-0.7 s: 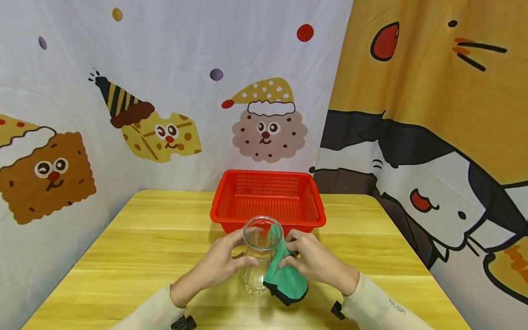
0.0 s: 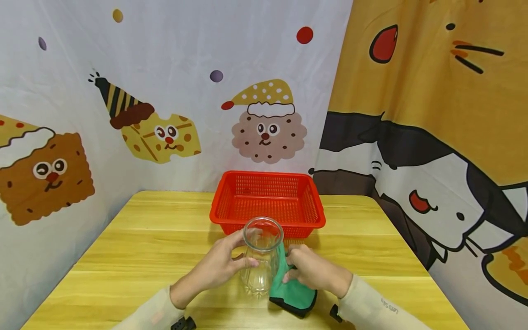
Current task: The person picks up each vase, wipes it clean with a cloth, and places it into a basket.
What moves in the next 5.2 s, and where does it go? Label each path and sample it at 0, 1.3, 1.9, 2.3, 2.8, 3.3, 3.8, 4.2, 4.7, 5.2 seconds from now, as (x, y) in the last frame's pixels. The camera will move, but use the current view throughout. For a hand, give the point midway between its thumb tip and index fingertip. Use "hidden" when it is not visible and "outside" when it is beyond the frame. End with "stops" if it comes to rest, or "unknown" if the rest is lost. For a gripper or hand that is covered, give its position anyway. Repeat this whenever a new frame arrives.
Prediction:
green cloth with black trim: (291, 285) (292, 285) (291, 280) (289, 274) (287, 265) (287, 260) (285, 261) (284, 262) (284, 265) (285, 272)
right hand: (288, 282) (287, 279) (281, 270) (279, 262) (280, 255) (281, 246) (281, 248) (280, 251) (280, 255) (281, 264)

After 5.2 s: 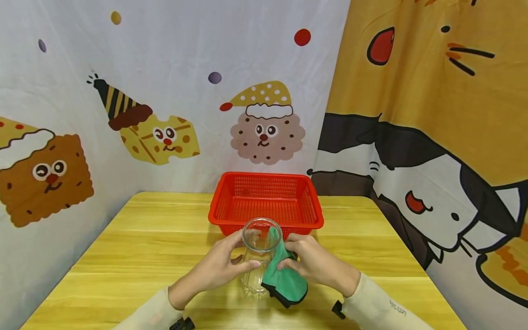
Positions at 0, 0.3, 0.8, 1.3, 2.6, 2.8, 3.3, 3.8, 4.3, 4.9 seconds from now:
green cloth with black trim: (284, 272) (285, 275) (289, 285) (291, 286) (291, 285) (290, 284) (289, 281) (287, 275) (286, 272) (284, 266)
right hand: (279, 265) (280, 269) (284, 279) (287, 283) (284, 279) (284, 277) (280, 271) (280, 267) (278, 262) (278, 257)

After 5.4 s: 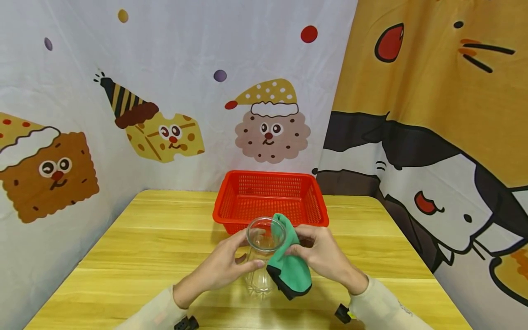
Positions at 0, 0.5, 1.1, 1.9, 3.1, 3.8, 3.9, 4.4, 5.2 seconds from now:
green cloth with black trim: (289, 261) (289, 260) (288, 261) (288, 267) (295, 286) (296, 288) (296, 289) (295, 288) (292, 279)
right hand: (283, 247) (284, 246) (284, 247) (283, 260) (284, 279) (283, 281) (282, 282) (284, 282) (281, 268)

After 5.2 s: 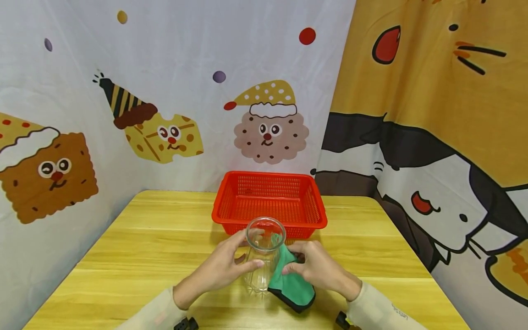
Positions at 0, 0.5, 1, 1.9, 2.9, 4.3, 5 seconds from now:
green cloth with black trim: (290, 279) (289, 270) (289, 262) (311, 232) (336, 257) (315, 273) (317, 270)
right hand: (280, 267) (280, 257) (282, 246) (315, 222) (329, 247) (307, 254) (312, 230)

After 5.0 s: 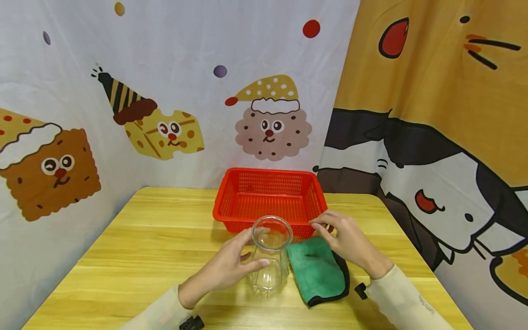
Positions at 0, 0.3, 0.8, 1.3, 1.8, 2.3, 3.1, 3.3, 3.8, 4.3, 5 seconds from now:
clear glass vase: (270, 258) (270, 258) (270, 258) (270, 259) (272, 258) (271, 258) (264, 237) (262, 228) (264, 204) (269, 183) (269, 177)
left hand: (272, 247) (272, 248) (272, 246) (275, 250) (275, 249) (275, 251) (268, 232) (266, 224) (266, 202) (272, 183) (275, 176)
right hand: (313, 229) (313, 218) (309, 207) (308, 203) stops

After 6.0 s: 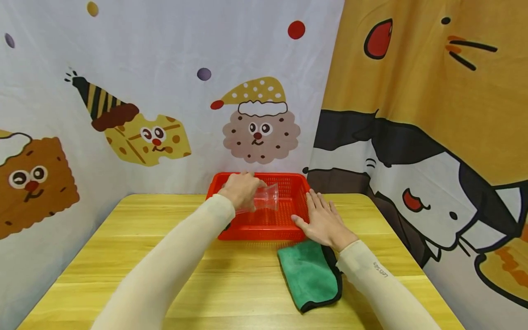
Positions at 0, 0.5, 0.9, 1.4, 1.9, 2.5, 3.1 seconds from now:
clear glass vase: (257, 199) (259, 208) (260, 212) (260, 208) stops
left hand: (262, 199) (264, 206) (264, 207) (259, 200) (260, 199) (253, 194) (240, 201)

